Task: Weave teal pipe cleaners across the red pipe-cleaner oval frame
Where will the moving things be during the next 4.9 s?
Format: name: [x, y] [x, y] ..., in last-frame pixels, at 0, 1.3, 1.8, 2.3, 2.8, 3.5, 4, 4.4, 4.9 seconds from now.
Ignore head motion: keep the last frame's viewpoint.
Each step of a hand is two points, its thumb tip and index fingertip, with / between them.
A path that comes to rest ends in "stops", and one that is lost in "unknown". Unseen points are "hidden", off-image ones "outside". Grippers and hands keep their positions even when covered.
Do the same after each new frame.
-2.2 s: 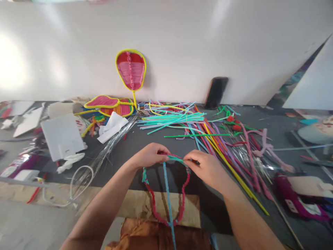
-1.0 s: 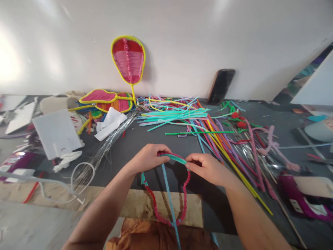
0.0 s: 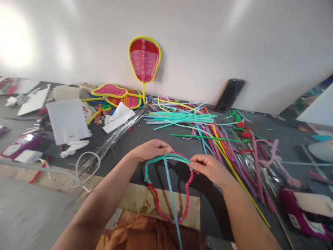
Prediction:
red pipe-cleaner oval frame with blue stem and teal weave: [170, 186] [173, 189] [171, 189] [172, 189] [169, 184] [170, 181] [170, 175] [173, 171] [173, 172]
left hand: [173, 151]/[175, 156] [177, 159]/[179, 158] [181, 159]/[182, 160] [181, 162]/[182, 164] [182, 159]/[181, 160] [182, 155]/[182, 156] [181, 149]/[181, 150] [181, 145]/[180, 147] [182, 145]/[182, 147]
right hand: [189, 163]/[191, 169] [187, 161]/[186, 161] [187, 164]/[185, 168] [189, 167]/[187, 168] [190, 164]/[187, 165] [190, 161]/[187, 167] [190, 155]/[187, 160] [193, 151]/[189, 147] [186, 156]/[184, 154]

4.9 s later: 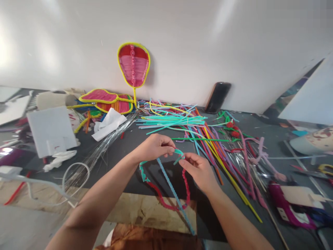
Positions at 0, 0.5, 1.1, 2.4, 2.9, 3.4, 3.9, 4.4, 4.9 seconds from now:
red pipe-cleaner oval frame with blue stem and teal weave: [167, 178] [166, 180] [163, 182] [167, 185] [164, 182] [165, 183] [166, 182] [166, 182] [164, 179]
left hand: [174, 150]/[175, 152] [174, 154]/[176, 155] [172, 154]/[173, 158] [175, 156]/[179, 161] [173, 154]/[176, 158] [175, 154]/[177, 158] [174, 154]/[176, 159] [174, 154]/[177, 158] [172, 151]/[173, 156]
right hand: [179, 161]/[178, 158] [179, 161]/[180, 165] [177, 168]/[178, 151] [181, 156]/[182, 162] [186, 157]/[189, 153] [176, 163]/[175, 162] [177, 169]/[176, 162] [180, 161]/[175, 161] [187, 156]/[189, 150]

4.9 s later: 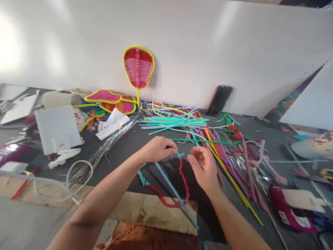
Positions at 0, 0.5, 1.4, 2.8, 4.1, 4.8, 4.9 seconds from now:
red pipe-cleaner oval frame with blue stem and teal weave: [166, 178] [166, 182] [167, 182] [169, 185] [170, 177] [175, 189] [175, 189]
left hand: [174, 151]/[175, 156] [176, 153]/[178, 157] [176, 154]/[179, 159] [178, 154]/[182, 159] [175, 141]/[175, 145] [172, 163]/[176, 163] [173, 163]/[177, 163]
right hand: [189, 156]/[191, 150] [177, 165]/[177, 162] [182, 159]/[181, 162] [184, 161]/[182, 164] [186, 155]/[182, 158] [181, 159]/[178, 155] [182, 158]/[178, 155]

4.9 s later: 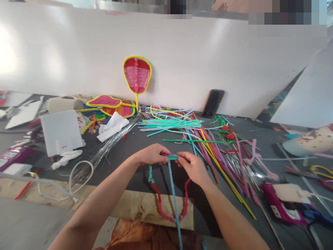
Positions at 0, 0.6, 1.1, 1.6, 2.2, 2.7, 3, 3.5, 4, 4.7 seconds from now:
red pipe-cleaner oval frame with blue stem and teal weave: [172, 185] [175, 187] [174, 188] [171, 187] [164, 185] [166, 184] [166, 184] [169, 186] [170, 190] [174, 190]
left hand: [169, 161]/[173, 162] [173, 164]/[176, 158] [173, 164]/[175, 158] [169, 161]/[172, 158] [166, 158]/[169, 158] [167, 162]/[168, 159] [166, 158]/[170, 158] [170, 160]/[172, 153] [172, 166]/[172, 157] [175, 163]/[176, 159]
right hand: [179, 157]/[175, 154] [177, 160]/[174, 157] [177, 161]/[174, 156] [177, 161]/[175, 156] [177, 163]/[174, 163] [177, 161]/[176, 164] [177, 161]/[176, 166] [176, 161]/[176, 165] [177, 160]/[178, 168] [177, 162]/[175, 158]

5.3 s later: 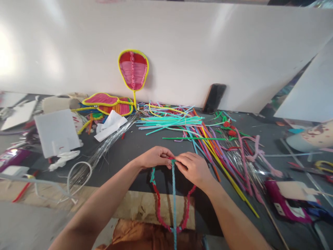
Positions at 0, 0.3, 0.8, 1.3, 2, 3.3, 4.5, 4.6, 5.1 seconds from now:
red pipe-cleaner oval frame with blue stem and teal weave: [174, 192] [173, 192] [167, 187] [167, 193] [169, 194] [162, 178] [164, 181] [165, 179] [170, 180]
left hand: [174, 163]/[175, 161] [176, 163]/[174, 160] [169, 157]/[167, 155] [171, 161]/[169, 159] [173, 160]/[170, 160] [164, 152]/[164, 151] [161, 154]/[165, 146] [162, 155]/[165, 147] [165, 165]/[168, 153]
right hand: [178, 161]/[174, 160] [179, 163]/[173, 158] [182, 161]/[181, 169] [179, 157]/[177, 166] [180, 159]/[177, 169] [181, 160]/[180, 165] [179, 161]/[181, 167] [182, 158]/[183, 163] [195, 148]/[190, 145]

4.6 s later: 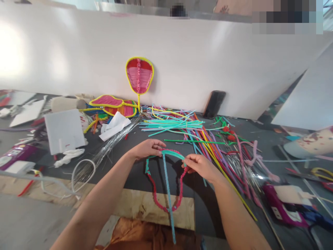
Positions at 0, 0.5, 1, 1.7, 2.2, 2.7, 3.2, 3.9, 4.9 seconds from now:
left hand: [164, 155]/[167, 148] [166, 166]/[169, 153] [176, 185]/[174, 157] [161, 178]/[159, 156] [156, 177]/[155, 158] [151, 173]/[150, 157] [159, 192]/[158, 168] [151, 187]/[154, 168] [135, 190]/[143, 186]
right hand: [183, 159]/[184, 164] [195, 150]/[191, 147] [181, 156]/[178, 155] [187, 159]/[183, 150] [164, 175]/[163, 156] [193, 150]/[188, 142] [212, 141]/[204, 139] [193, 135]/[189, 134] [189, 101]/[189, 103]

